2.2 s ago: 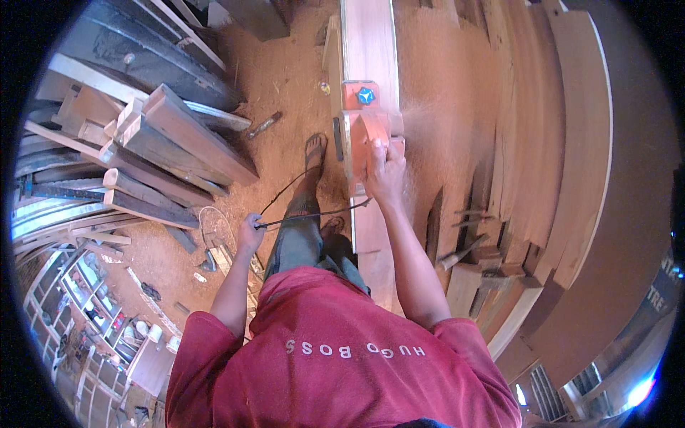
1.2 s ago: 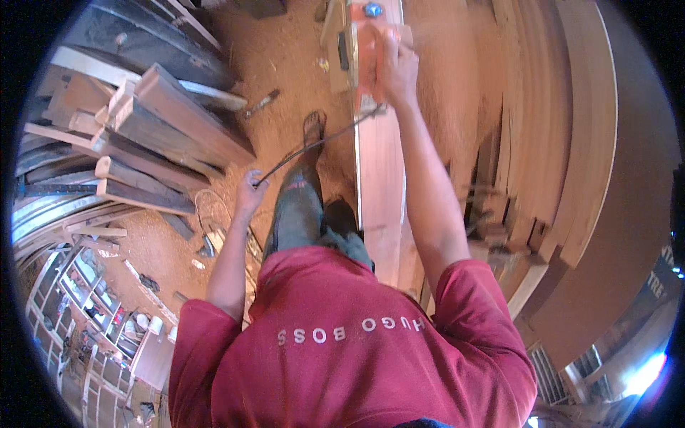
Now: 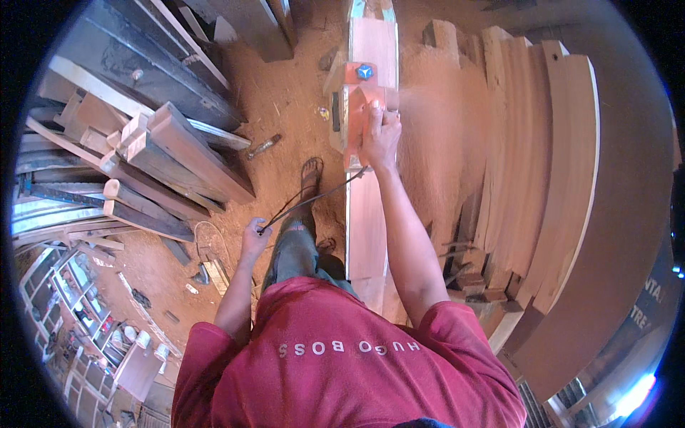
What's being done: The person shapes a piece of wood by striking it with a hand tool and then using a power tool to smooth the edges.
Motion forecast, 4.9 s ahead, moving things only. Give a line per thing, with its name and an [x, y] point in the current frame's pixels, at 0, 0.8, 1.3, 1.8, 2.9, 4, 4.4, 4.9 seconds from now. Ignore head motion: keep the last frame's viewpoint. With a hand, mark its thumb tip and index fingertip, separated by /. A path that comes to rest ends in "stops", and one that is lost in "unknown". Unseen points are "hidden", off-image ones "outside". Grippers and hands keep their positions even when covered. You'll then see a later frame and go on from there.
orange electric planer: [369, 111] [379, 189] [384, 248] [393, 78] [382, 277] [397, 40] [381, 271] [384, 229]
black power cord: [310, 200] [284, 242] [301, 274] [320, 166] [303, 292] [323, 127] [294, 282] [295, 265]
left hand: [270, 229]/[264, 221] [252, 217]/[258, 223] [266, 241]/[268, 245] [259, 185]/[271, 192] [274, 252]/[273, 256] [254, 167]/[270, 173] [265, 242]/[267, 248] [245, 228]/[250, 238]
right hand: [374, 103]/[373, 125] [390, 191]/[386, 181] [387, 261]/[382, 258] [403, 61]/[395, 72] [383, 295]/[378, 288] [411, 20]/[406, 28] [385, 288]/[384, 276] [389, 245]/[381, 242]

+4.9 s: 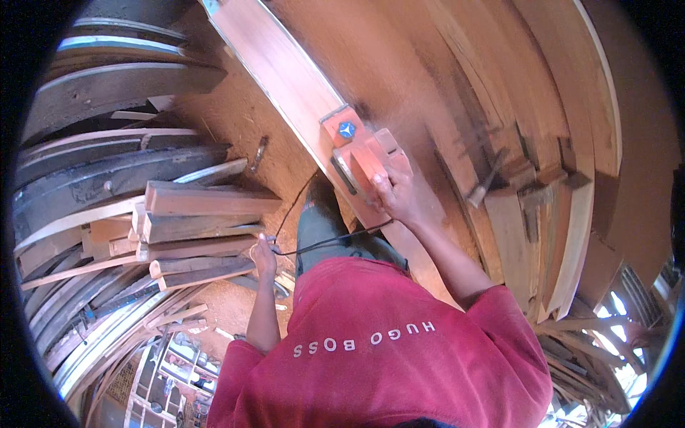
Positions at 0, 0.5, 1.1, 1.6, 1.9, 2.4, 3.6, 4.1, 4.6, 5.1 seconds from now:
orange electric planer: [365, 163] [272, 32] [268, 35] [399, 232] [344, 156] [236, 24] [363, 205] [303, 125] [389, 240] [311, 136]
black power cord: [326, 242] [295, 163] [284, 145] [352, 268] [333, 237] [279, 135] [343, 264] [319, 194] [361, 273] [333, 212]
left hand: [261, 234]/[275, 239] [232, 199]/[251, 203] [231, 208]/[251, 202] [294, 248]/[302, 251] [268, 246]/[281, 249] [236, 197]/[258, 195] [279, 245]/[293, 252] [269, 231]/[289, 233] [303, 252]/[315, 256] [279, 243]/[298, 241]
right hand: [375, 177]/[375, 177] [269, 28]/[279, 38] [253, 25]/[261, 28] [407, 253]/[406, 245] [351, 163]/[352, 165] [227, 7]/[239, 16] [373, 222]/[373, 213] [298, 109]/[312, 118] [402, 259]/[404, 262] [313, 127]/[325, 135]

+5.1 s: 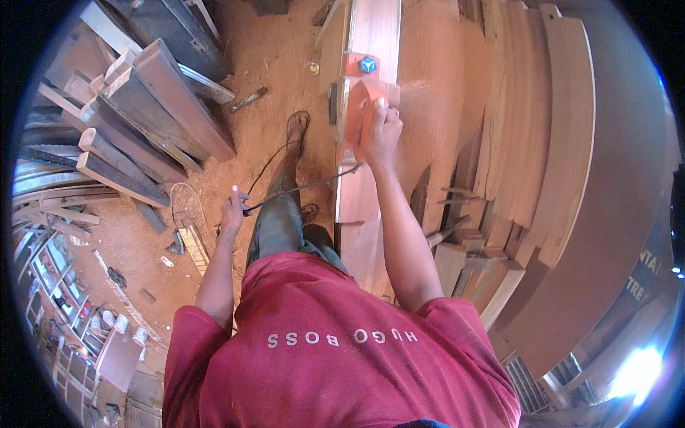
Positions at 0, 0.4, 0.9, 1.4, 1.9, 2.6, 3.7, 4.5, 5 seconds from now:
orange electric planer: [364, 107] [375, 6] outside [354, 235] [357, 148] outside [363, 242] [391, 11] outside
black power cord: [300, 188] [318, 102] [330, 61] [290, 253] [300, 214] [321, 90] [296, 262] [308, 120] [326, 44]
left hand: [233, 186]/[247, 197] [253, 137]/[273, 149] [252, 120]/[275, 127] [245, 207]/[248, 216] [235, 201]/[247, 209] [256, 133]/[276, 141] [253, 197]/[256, 210] [228, 125]/[241, 145] [239, 94]/[261, 107]
right hand: [379, 101]/[370, 115] outside/[382, 4] outside [364, 254]/[357, 245] [378, 151]/[370, 148] outside [371, 266]/[360, 271] [405, 4]/[393, 20] outside

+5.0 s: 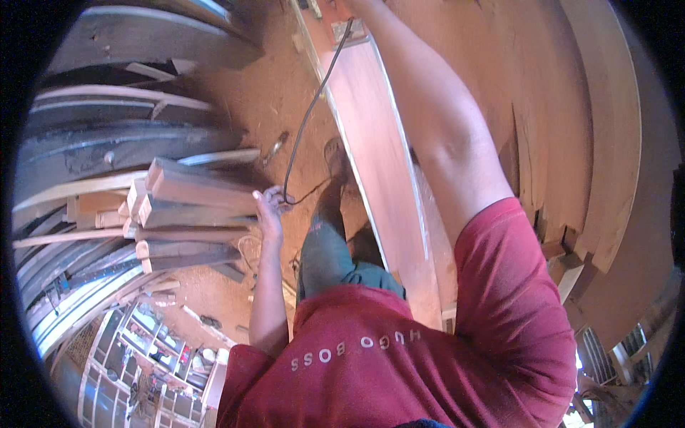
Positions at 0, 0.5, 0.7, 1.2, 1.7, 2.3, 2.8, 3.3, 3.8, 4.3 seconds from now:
orange electric planer: [334, 16] [423, 272] [422, 281] [396, 154] [346, 3] [392, 138] [437, 309] [449, 313] [455, 319] [454, 321]
long reddish wooden plank: [369, 134] [369, 134] [369, 134] [369, 134] [369, 134] [369, 134] [356, 135] [358, 115] [413, 156] [427, 185]
black power cord: [308, 109] [349, 297] [362, 305] [339, 236] [315, 130] [343, 217] [429, 348] stops
left hand: [254, 193]/[282, 188] [301, 261]/[308, 264] [315, 266]/[319, 270] [261, 234]/[276, 240] [248, 190]/[272, 194] [274, 227]/[287, 233] [372, 229]/[373, 227] [354, 410]/[386, 366] outside/[421, 392] outside/[421, 391]
right hand: outside [431, 292]/[428, 278] [429, 305]/[424, 298] [411, 169]/[402, 173] outside [397, 135]/[394, 117] [440, 326]/[435, 319] [452, 336]/[446, 330] [460, 339]/[451, 335] [457, 342]/[451, 336]

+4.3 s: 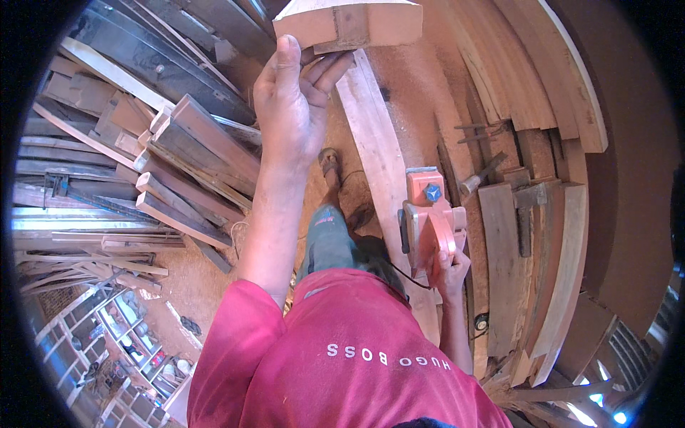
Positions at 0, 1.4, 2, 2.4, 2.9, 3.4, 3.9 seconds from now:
orange electric planer: [432, 223] [395, 209] [364, 96] [343, 34] outside [343, 52] [371, 180]
long reddish wooden plank: [349, 16] [350, 103] stops
left hand: [278, 39]/[316, 30] [342, 174]/[335, 164] [344, 180]/[334, 162] [346, 184]/[337, 162] [348, 189]/[342, 176] [323, 164]/[340, 167] [318, 159]/[339, 162]
right hand: [442, 251]/[436, 258] [399, 233]/[397, 232] [369, 102]/[370, 114] [344, 28]/[348, 43] outside [337, 23]/[342, 32] [377, 204]/[377, 213]

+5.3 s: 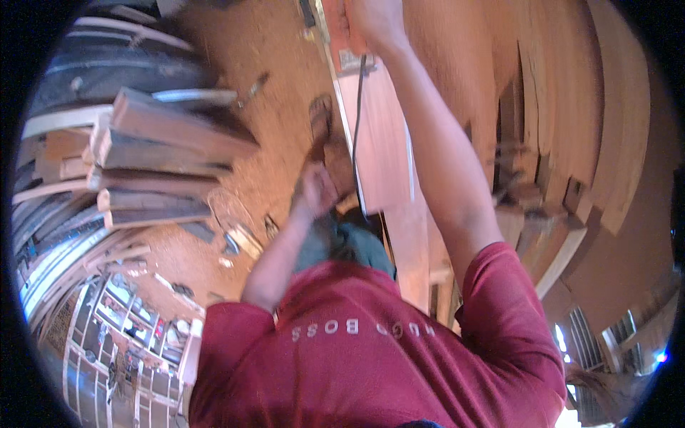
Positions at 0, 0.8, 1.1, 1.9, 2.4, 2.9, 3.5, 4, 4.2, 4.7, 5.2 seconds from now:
orange electric planer: [345, 30] [362, 113] [329, 2] [348, 41] [386, 213] [338, 2] outside [396, 192] [396, 195] outside outside
left hand: [322, 163]/[341, 165] [327, 159]/[347, 154] [330, 167]/[355, 171] [325, 160]/[347, 161] [324, 156]/[352, 157] [328, 165]/[354, 170] [328, 169]/[352, 170] [322, 157]/[347, 158] [320, 159]/[344, 159] [358, 173]/[351, 163] [357, 171]/[346, 153]
right hand: outside [374, 130]/[369, 135] outside/[337, 12] [352, 25]/[352, 41] [398, 246]/[390, 241] outside/[351, 14] unknown

